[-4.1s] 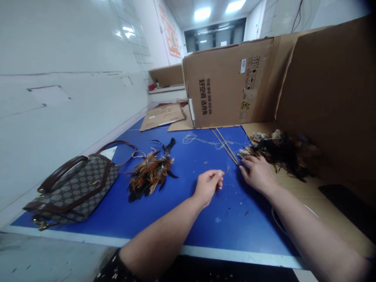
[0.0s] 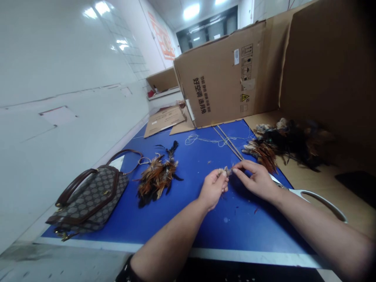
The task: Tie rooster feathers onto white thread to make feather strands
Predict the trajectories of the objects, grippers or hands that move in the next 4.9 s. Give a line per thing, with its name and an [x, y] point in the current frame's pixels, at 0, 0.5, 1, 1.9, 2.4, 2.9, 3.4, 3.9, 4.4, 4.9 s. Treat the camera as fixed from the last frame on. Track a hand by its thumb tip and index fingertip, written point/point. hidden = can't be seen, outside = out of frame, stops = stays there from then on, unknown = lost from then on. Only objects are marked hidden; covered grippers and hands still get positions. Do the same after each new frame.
small bunch of brown rooster feathers: [226, 173] [225, 176] [223, 174] [230, 187] [231, 193] [230, 185] [224, 182] [228, 178] [221, 172] [219, 170]
left hand: [227, 171]/[227, 177] [230, 173]/[230, 179] [227, 170]/[227, 174] [232, 177]/[234, 181] [237, 187]/[234, 194] [234, 181]/[234, 186] [228, 173]/[229, 180] [229, 175]/[233, 173] [218, 167]/[216, 165] [214, 164]/[212, 163]
right hand: [235, 170]/[234, 172] [241, 162]/[239, 162] [233, 180]/[225, 178] [233, 176]/[225, 172] [235, 185]/[225, 178] [232, 177]/[235, 182] [232, 176]/[223, 168] [229, 179]/[223, 164] [229, 180]/[232, 187] [229, 189]/[232, 194]

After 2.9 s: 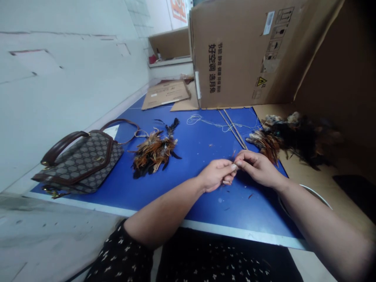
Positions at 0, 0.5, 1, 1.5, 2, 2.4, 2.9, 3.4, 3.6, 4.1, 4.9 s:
small bunch of brown rooster feathers: [233, 170] [227, 166] [233, 163] [227, 156] [224, 154] [228, 161] [229, 165] stops
left hand: [239, 166]/[236, 172] [233, 158]/[232, 165] [235, 160]/[238, 159] [224, 150]/[222, 148] [220, 147]/[217, 146] [227, 152]/[226, 152] [229, 154]/[230, 157] stops
right hand: [237, 162]/[237, 167] [238, 162]/[230, 153] [234, 164]/[229, 148] [234, 165]/[233, 172] [230, 174]/[232, 179] [253, 159]/[251, 161] [270, 154]/[271, 156] [288, 148]/[285, 146] [278, 145]/[275, 145] [260, 149]/[256, 149] [276, 129]/[275, 131]

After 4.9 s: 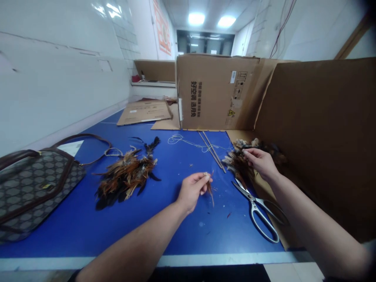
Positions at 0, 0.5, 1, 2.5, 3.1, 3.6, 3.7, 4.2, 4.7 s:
right hand: [243, 152]/[243, 153] [211, 173]/[210, 160] [209, 182]/[204, 178] [246, 160]/[245, 159] [229, 164]/[231, 167] [237, 152]/[238, 155] [232, 160]/[234, 162] [228, 164]/[229, 165] [241, 148]/[243, 152]

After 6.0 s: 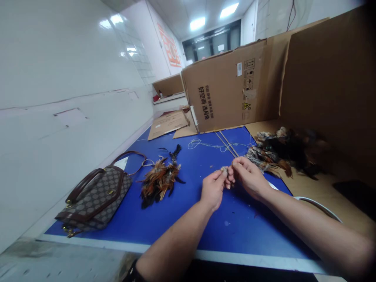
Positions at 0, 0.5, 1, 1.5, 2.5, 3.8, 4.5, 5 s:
small bunch of brown rooster feathers: [226, 172] [223, 172] [226, 175] [224, 174] [229, 180] [228, 184] [227, 181] [221, 175]
left hand: [228, 171]/[232, 173] [218, 167]/[219, 167] [226, 172]/[227, 171] [224, 171]/[226, 171] [230, 176]/[231, 182] [229, 175]/[230, 178] [226, 173]/[229, 176] [219, 169]/[223, 170]
right hand: [233, 162]/[235, 166] [237, 164]/[238, 170] [232, 174]/[229, 169] [231, 178]/[228, 175] [233, 175]/[224, 170] [255, 165]/[248, 165] [257, 153]/[257, 154] [228, 163]/[229, 164]

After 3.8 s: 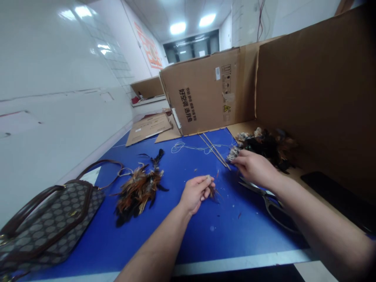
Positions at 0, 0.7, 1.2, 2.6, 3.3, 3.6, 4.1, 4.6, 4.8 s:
small bunch of brown rooster feathers: [211, 186] [210, 183] [204, 178] [204, 179] [206, 181] [209, 181] [205, 178] stops
left hand: [211, 177]/[213, 180] [208, 175]/[213, 178] [202, 171]/[206, 172] [199, 171]/[202, 173] [208, 175]/[209, 179] [209, 176]/[211, 179] [206, 174]/[210, 177] [208, 178]/[212, 175] [208, 176]/[212, 180]
right hand: [236, 164]/[230, 165] [237, 153]/[237, 153] [210, 165]/[212, 166] [209, 184]/[208, 181] [208, 188]/[204, 185] [211, 179]/[210, 178] [213, 173]/[215, 175] [212, 176]/[214, 177] [213, 177]/[213, 177]

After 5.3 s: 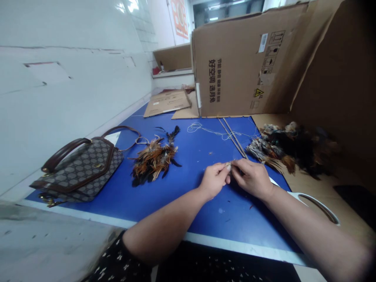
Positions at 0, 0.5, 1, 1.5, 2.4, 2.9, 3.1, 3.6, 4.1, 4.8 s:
small bunch of brown rooster feathers: [230, 168] [224, 164] [231, 166] [226, 166] [231, 171] [229, 171] [228, 172] [233, 192] [232, 178] [228, 177]
left hand: [232, 165]/[232, 175] [228, 160]/[228, 165] [235, 164]/[233, 167] [229, 161]/[229, 164] [233, 165]/[232, 175] [229, 162]/[231, 169] [229, 163]/[231, 169] [239, 180]/[241, 184] [236, 169]/[234, 176] [234, 168]/[232, 172]
right hand: [234, 169]/[229, 167] [233, 162]/[230, 162] [237, 163]/[230, 159] [232, 165]/[228, 160] [233, 164]/[228, 159] [234, 164]/[229, 155] [233, 166]/[227, 159] [238, 178]/[229, 175] [234, 163]/[232, 168] [233, 168]/[225, 159]

